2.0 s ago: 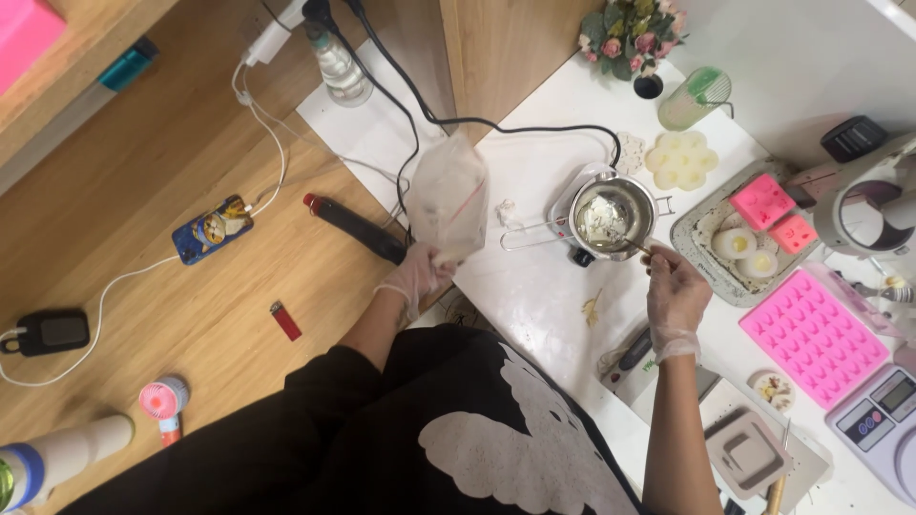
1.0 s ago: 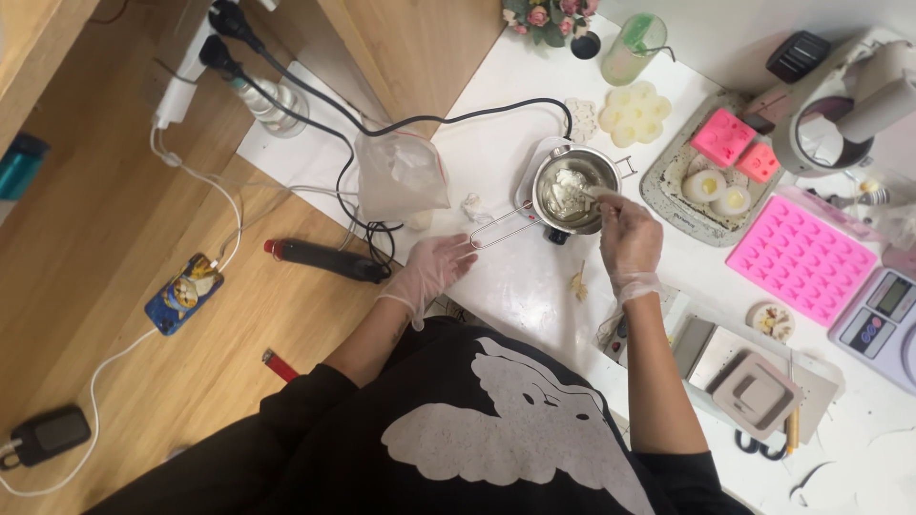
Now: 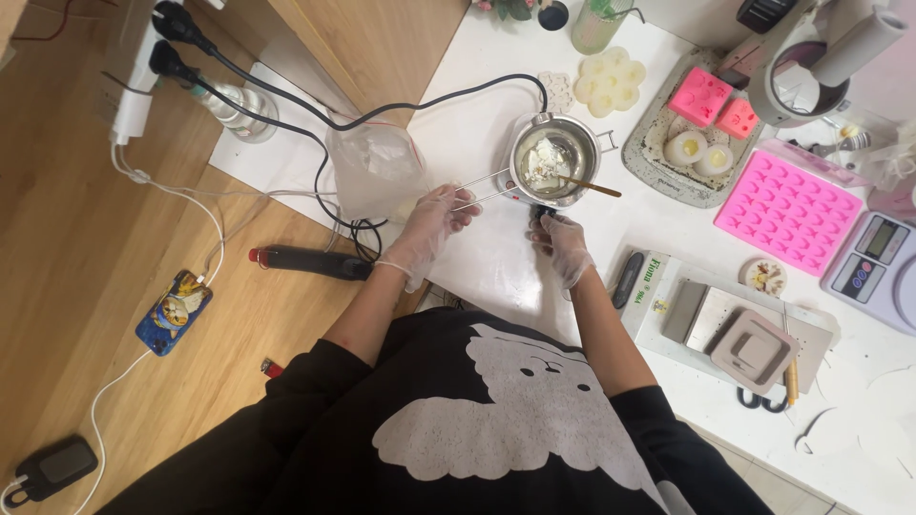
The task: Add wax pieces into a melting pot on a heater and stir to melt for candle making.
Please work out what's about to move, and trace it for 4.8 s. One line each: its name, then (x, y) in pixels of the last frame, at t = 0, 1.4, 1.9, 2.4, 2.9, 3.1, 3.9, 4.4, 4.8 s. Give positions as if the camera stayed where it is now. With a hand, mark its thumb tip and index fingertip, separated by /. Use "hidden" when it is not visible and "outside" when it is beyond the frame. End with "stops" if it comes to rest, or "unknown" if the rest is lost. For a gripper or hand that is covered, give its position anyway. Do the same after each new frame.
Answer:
long metal stirring spoon: (584, 185) (584, 185) (584, 185) (573, 169) (585, 148) (596, 151) (580, 156) (595, 150) (603, 161)
left hand: (450, 185)/(464, 193) (441, 190)/(461, 203) (430, 190)/(453, 202) (445, 192)/(460, 203) (443, 187)/(460, 199) (443, 187)/(460, 200) (591, 337)/(567, 355) (574, 263)/(566, 271) (533, 204)/(543, 216)
right hand: (539, 219)/(541, 214) (538, 223)/(545, 225) (581, 218)/(604, 206) (596, 167)/(595, 158) (608, 151)/(601, 144) (626, 147)/(619, 142) (592, 172)/(583, 160) (624, 157)/(619, 145) (639, 178)/(637, 166)

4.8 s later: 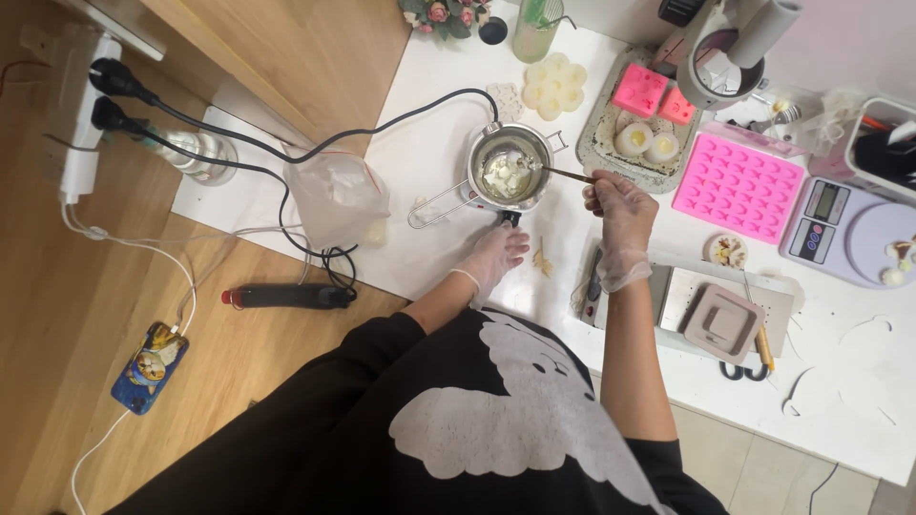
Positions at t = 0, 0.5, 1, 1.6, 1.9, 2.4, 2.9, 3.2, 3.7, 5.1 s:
long metal stirring spoon: (564, 173) (561, 173) (540, 174) (531, 162) (538, 166) (548, 181) (569, 157) (539, 179) (553, 159) (546, 153)
left hand: (506, 220)/(518, 230) (502, 219)/(521, 229) (516, 241)/(518, 253) (442, 211)/(451, 209) (442, 211)/(450, 204) (454, 212)/(451, 186) (450, 214)/(445, 190) (449, 215)/(445, 192) (447, 214)/(444, 193) (471, 189)/(478, 218)
right hand: (598, 186)/(594, 175) (595, 186)/(593, 174) (554, 178)/(547, 171) (544, 175)/(539, 170) (555, 178)/(547, 170) (570, 179)/(562, 172) (594, 175)/(592, 160) (556, 188)/(549, 179) (571, 176)/(563, 164) (566, 162)/(558, 150)

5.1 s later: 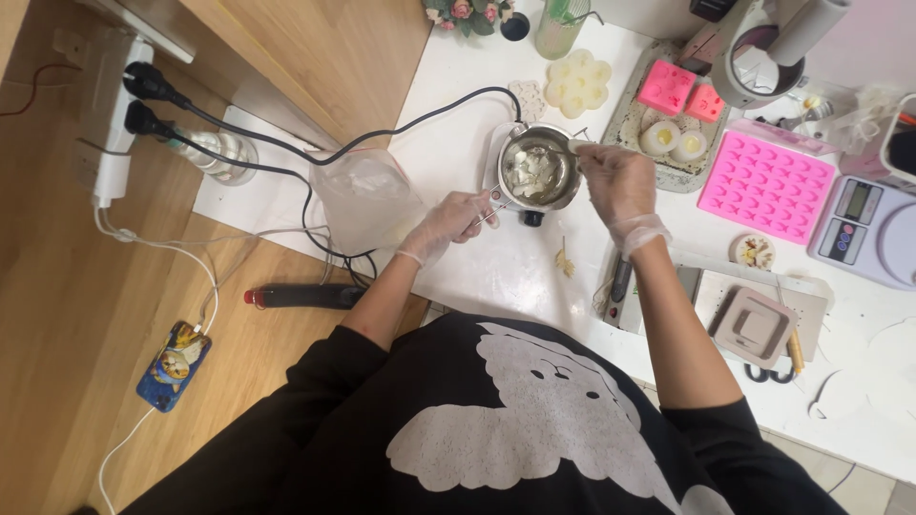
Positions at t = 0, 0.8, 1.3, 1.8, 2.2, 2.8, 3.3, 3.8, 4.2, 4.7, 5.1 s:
steel melting pot with wire handle: (538, 167) (553, 153) (546, 158) (538, 163) (535, 161) (544, 164) (555, 173) (548, 170) (547, 169) (545, 168) (535, 166)
long metal stirring spoon: (564, 152) (581, 151) (560, 183) (577, 181) (594, 168) (598, 190) (594, 196) (599, 170) (601, 175) stops
left hand: (487, 189)/(494, 219) (489, 186)/(498, 221) (485, 187)/(492, 221) (482, 193)/(487, 227) (482, 193)/(488, 225) (488, 203)/(491, 233) (493, 208)/(497, 237) (488, 204)/(496, 236) (486, 203)/(495, 235) stops
right hand: (586, 162)/(578, 149) (599, 166)/(587, 159) (582, 200)/(569, 194) (606, 192)/(595, 186) (619, 176)/(611, 165) (636, 190)/(627, 181) (621, 196)/(612, 191) (631, 185)/(624, 173) (634, 190)/(628, 177) (629, 192)/(623, 179) (629, 194)/(622, 182)

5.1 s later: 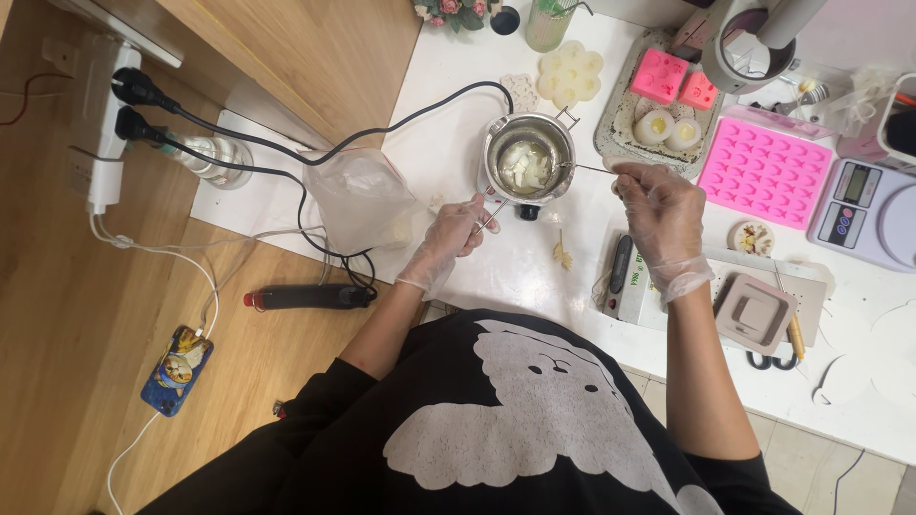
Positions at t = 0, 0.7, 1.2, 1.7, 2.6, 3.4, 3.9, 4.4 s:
long metal stirring spoon: (588, 169) (585, 151) (581, 157) (579, 161) (574, 168) (572, 176) (561, 154) (558, 169)
left hand: (477, 194)/(490, 225) (476, 188)/(489, 219) (479, 191)/(493, 222) (481, 189)/(495, 220) (455, 201)/(474, 221) (456, 251)/(460, 257) stops
right hand: (623, 182)/(614, 170) (620, 170)/(613, 155) (608, 173)/(601, 157) (603, 177)/(597, 163) (592, 179)/(586, 172) (590, 188)/(585, 182) (574, 172)/(570, 158) (566, 180)/(564, 178)

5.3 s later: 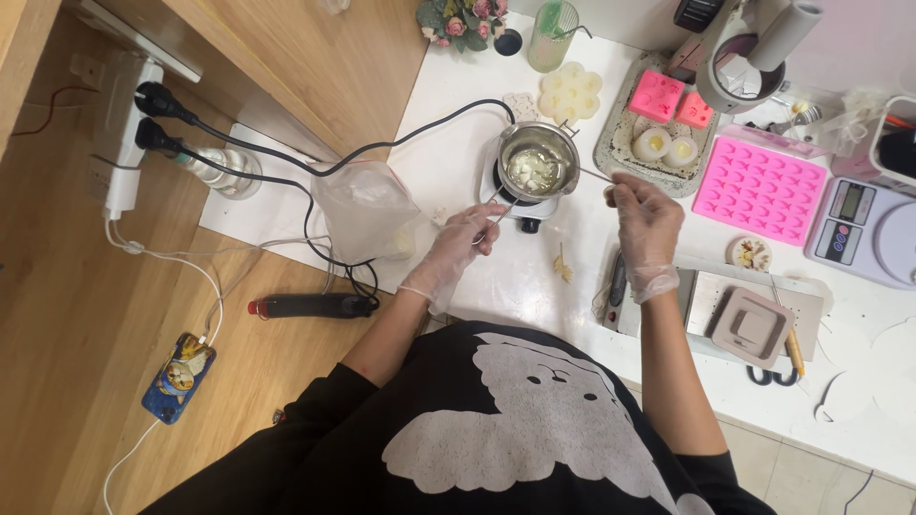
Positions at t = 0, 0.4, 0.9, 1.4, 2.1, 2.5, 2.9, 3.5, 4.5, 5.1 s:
steel melting pot with wire handle: (538, 162) (540, 136) (546, 139) (538, 157) (543, 164) (540, 163) (539, 164) (529, 170) stops
long metal stirring spoon: (591, 173) (599, 152) (602, 158) (591, 171) (574, 178) (555, 162) (571, 165) (573, 178) (542, 190) (539, 186)
left hand: (484, 210)/(504, 208) (476, 195)/(501, 199) (476, 198)/(501, 203) (477, 208)/(498, 214) (478, 213)/(498, 217) (475, 212)/(496, 218) (474, 211)/(495, 218) (471, 220)/(489, 222) (433, 228)/(453, 238) (437, 230)/(454, 241)
right hand: (616, 191)/(613, 175) (635, 175)/(634, 159) (627, 176)/(625, 160) (619, 184)/(614, 169) (595, 185)/(591, 183) (568, 180)/(557, 176) (592, 182)/(582, 174) (591, 194)/(586, 183) (559, 201)/(552, 196) (553, 201)/(546, 197)

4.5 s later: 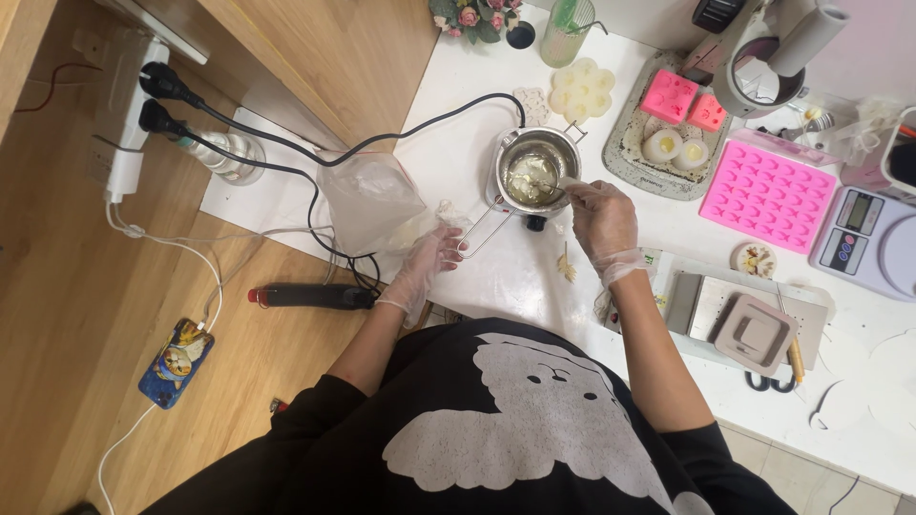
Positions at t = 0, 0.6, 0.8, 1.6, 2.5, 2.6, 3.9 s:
long metal stirring spoon: (554, 186) (551, 182) (553, 184) (567, 175) (559, 178) (555, 178) (578, 186)
left hand: (440, 220)/(459, 231) (445, 222)/(461, 234) (447, 222)/(461, 234) (467, 221)/(486, 238) (462, 224)/(481, 240) stops
right hand: (572, 198)/(564, 192) (564, 197)/(558, 193) (564, 195)/(559, 191) (581, 185)/(573, 178) (574, 192)/(564, 183) (572, 193)/(563, 184) (593, 193)/(592, 175)

